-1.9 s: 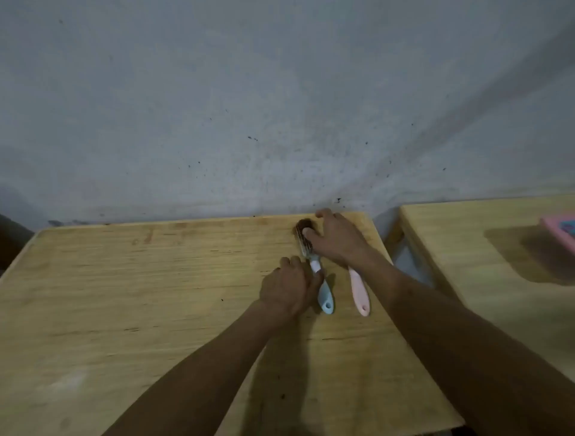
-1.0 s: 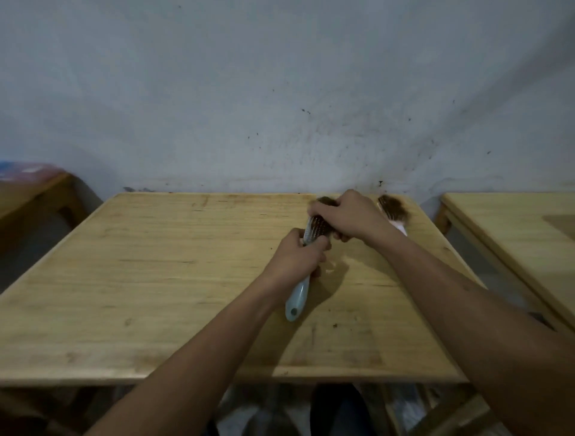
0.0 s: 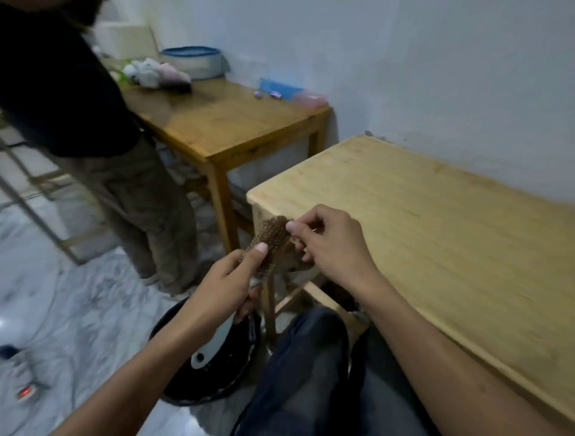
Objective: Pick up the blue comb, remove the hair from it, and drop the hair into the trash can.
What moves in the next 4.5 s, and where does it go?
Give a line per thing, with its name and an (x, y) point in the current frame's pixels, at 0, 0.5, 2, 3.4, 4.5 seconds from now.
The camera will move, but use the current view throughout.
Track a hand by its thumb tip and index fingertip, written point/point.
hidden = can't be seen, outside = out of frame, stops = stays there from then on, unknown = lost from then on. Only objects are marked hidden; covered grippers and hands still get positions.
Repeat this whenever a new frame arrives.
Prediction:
light blue hairbrush: (241, 289) (144, 333) (127, 371) (120, 369) (100, 375)
tangle of brown hair: (272, 239) (178, 281) (153, 328) (158, 321) (146, 325)
left hand: (266, 244)/(268, 267) (166, 294)/(164, 317) (144, 339)/(138, 370) (138, 334)/(131, 360) (107, 364)/(103, 361)
right hand: (289, 221)/(293, 228) (204, 265)/(204, 269) (181, 283)/(181, 272) (179, 308)/(185, 310) (163, 307)/(179, 316)

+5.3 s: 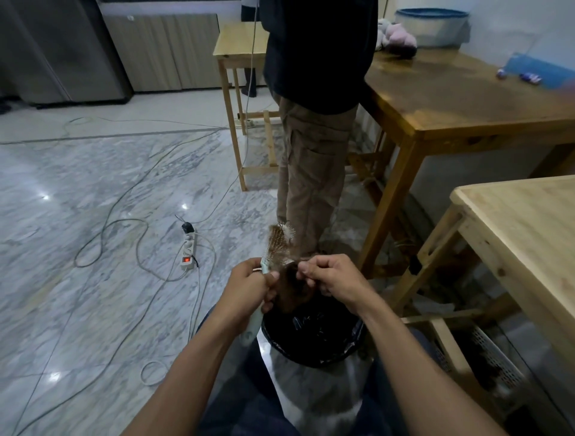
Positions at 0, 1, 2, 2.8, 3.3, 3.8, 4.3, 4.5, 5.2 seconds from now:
light blue hairbrush: (264, 274) (266, 278) (290, 268) (247, 268) (295, 271) (259, 270) (281, 267) (293, 263) (286, 261)
tangle of brown hair: (289, 274) (300, 280) (306, 241) (317, 272) (315, 244) (256, 235) (305, 239) (317, 240) (313, 240)
left hand: (273, 277)/(274, 273) (274, 276)/(274, 266) (300, 268)/(304, 260) (249, 266)/(250, 257) (301, 269)/(310, 261) (259, 270)/(262, 264) (282, 263)/(288, 261) (293, 259)/(304, 257) (288, 258)/(301, 252)
right hand: (296, 264)/(298, 279) (316, 262)/(318, 270) (309, 264)/(302, 252) (335, 245)/(327, 257) (314, 253)/(304, 261) (354, 237)/(346, 245) (318, 279)/(321, 242) (301, 275)/(297, 259) (303, 278)/(298, 244)

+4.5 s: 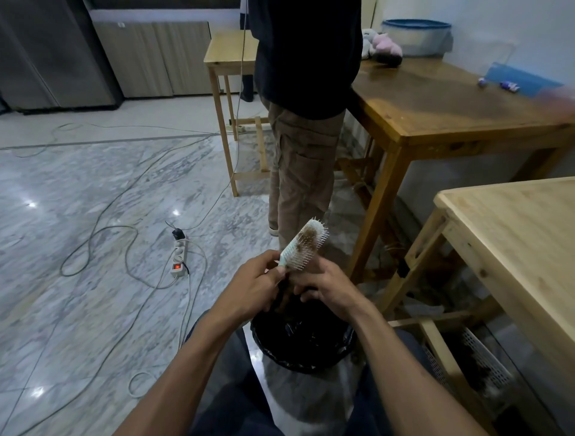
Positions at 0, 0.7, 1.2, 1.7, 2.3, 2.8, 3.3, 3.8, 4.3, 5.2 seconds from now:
light blue hairbrush: (281, 268) (275, 266) (225, 269) (260, 266) (223, 261) (270, 269) (207, 246) (270, 274) (273, 279) (273, 274)
tangle of brown hair: (305, 245) (302, 244) (316, 289) (281, 232) (226, 223) (291, 234) (193, 205) (284, 236) (291, 242) (299, 234)
left hand: (281, 264)/(292, 262) (277, 262)/(289, 257) (229, 262)/(225, 249) (264, 258)/(266, 248) (226, 255)/(220, 242) (272, 262)/(275, 248) (209, 239)/(200, 230) (274, 267)/(274, 254) (279, 275)/(282, 263) (278, 272)/(282, 256)
right hand: (290, 280)/(286, 263) (292, 282)/(288, 249) (338, 245)/(337, 261) (315, 255)/(316, 250) (315, 256)/(312, 263) (292, 253)/(293, 259) (336, 273)/(334, 280) (336, 270)/(324, 259) (308, 237)/(305, 252) (305, 230)/(306, 238)

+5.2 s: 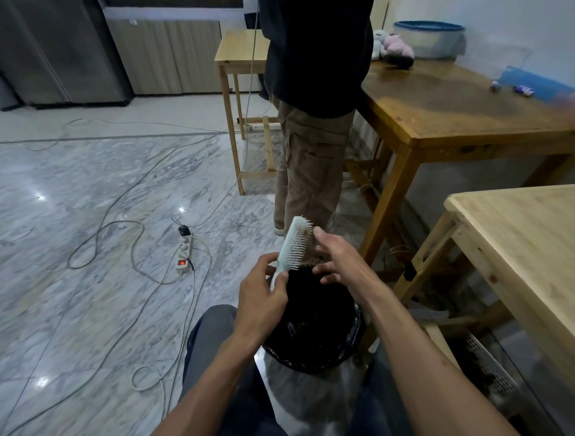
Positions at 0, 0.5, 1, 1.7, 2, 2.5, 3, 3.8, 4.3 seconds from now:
light blue hairbrush: (279, 272) (255, 266) (277, 270) (257, 271) (238, 271) (260, 267) (279, 270) (279, 270) (303, 237)
tangle of brown hair: (306, 234) (318, 275) (320, 278) (323, 283) (328, 278) hidden hidden hidden hidden
left hand: (285, 271)/(288, 255) (259, 260)/(257, 244) (282, 268)/(285, 250) (255, 268)/(262, 250) (239, 271)/(243, 255) (264, 266)/(266, 251) (276, 273)/(283, 260) (274, 264)/(284, 265) (303, 249)/(303, 238)
right hand: (313, 230)/(312, 238) (325, 267)/(320, 267) (326, 225)/(320, 232) (314, 245)/(315, 257) (326, 244)/(322, 252) (321, 248)/(323, 257) (306, 251)/(308, 262) (296, 233)/(292, 242) (335, 197)/(332, 204)

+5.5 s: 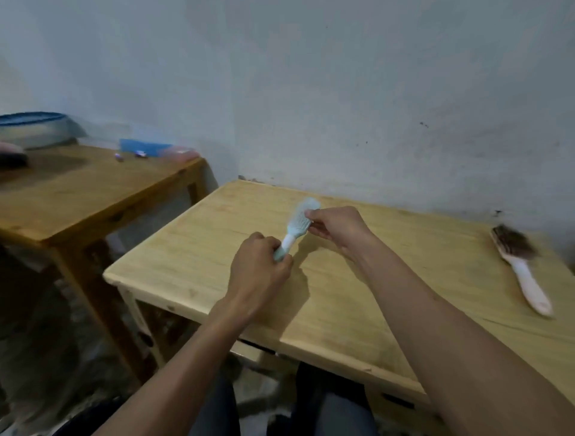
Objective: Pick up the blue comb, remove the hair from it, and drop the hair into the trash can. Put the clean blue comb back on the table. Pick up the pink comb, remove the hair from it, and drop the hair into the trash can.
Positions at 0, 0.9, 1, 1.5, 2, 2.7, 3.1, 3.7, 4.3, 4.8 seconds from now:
light blue hairbrush: (287, 243) (324, 213) (324, 213) (326, 207) (329, 209) (329, 209) (329, 209) (329, 209) hidden hidden
pink hairbrush: (520, 267) (520, 267) (520, 267) (520, 268) (519, 270) (425, 250) (324, 249) (154, 292) outside outside
clump of dark brown hair: (514, 241) (514, 241) (514, 241) (514, 241) (513, 240) (450, 214) (354, 214) (177, 247) outside outside
left hand: (286, 252)/(282, 251) (329, 214)/(319, 218) (330, 216)/(319, 218) (377, 210)/(352, 204) (564, 280)/(522, 279) (451, 242)/(441, 245) (352, 226)/(337, 245) (173, 249)/(179, 277) outside outside
right hand: (305, 215)/(309, 223) (333, 196)/(338, 202) (334, 196)/(338, 203) (405, 195)/(405, 202) (515, 228)/(539, 246) (452, 207)/(457, 219) (370, 210)/(373, 220) (205, 232)/(210, 239) outside (54, 408)/(56, 421)

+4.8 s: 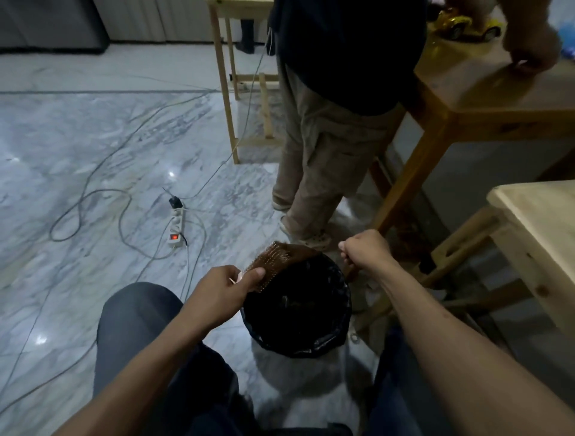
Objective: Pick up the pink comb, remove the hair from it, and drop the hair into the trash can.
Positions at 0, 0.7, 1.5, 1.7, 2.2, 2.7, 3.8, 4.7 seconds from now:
pink hairbrush: (241, 288) (201, 274) (247, 255) (238, 247) (238, 233) (265, 250) (269, 259) (261, 256)
clump of dark brown hair: (283, 258) (224, 253) (303, 279) (323, 298) (311, 285) (318, 342) stops
left hand: (261, 264)/(239, 291) (221, 251)/(205, 281) (270, 233)/(248, 261) (257, 221)/(243, 251) (263, 212)/(240, 242) (277, 219)/(271, 247) (278, 250)/(279, 258) (263, 250)/(269, 255)
right hand: (345, 247)/(341, 256) (338, 246)/(339, 254) (301, 252)/(305, 261) (317, 252)/(320, 262) (331, 273)/(326, 268) (305, 239)/(305, 251) (309, 223)/(305, 240) (308, 236)/(310, 247)

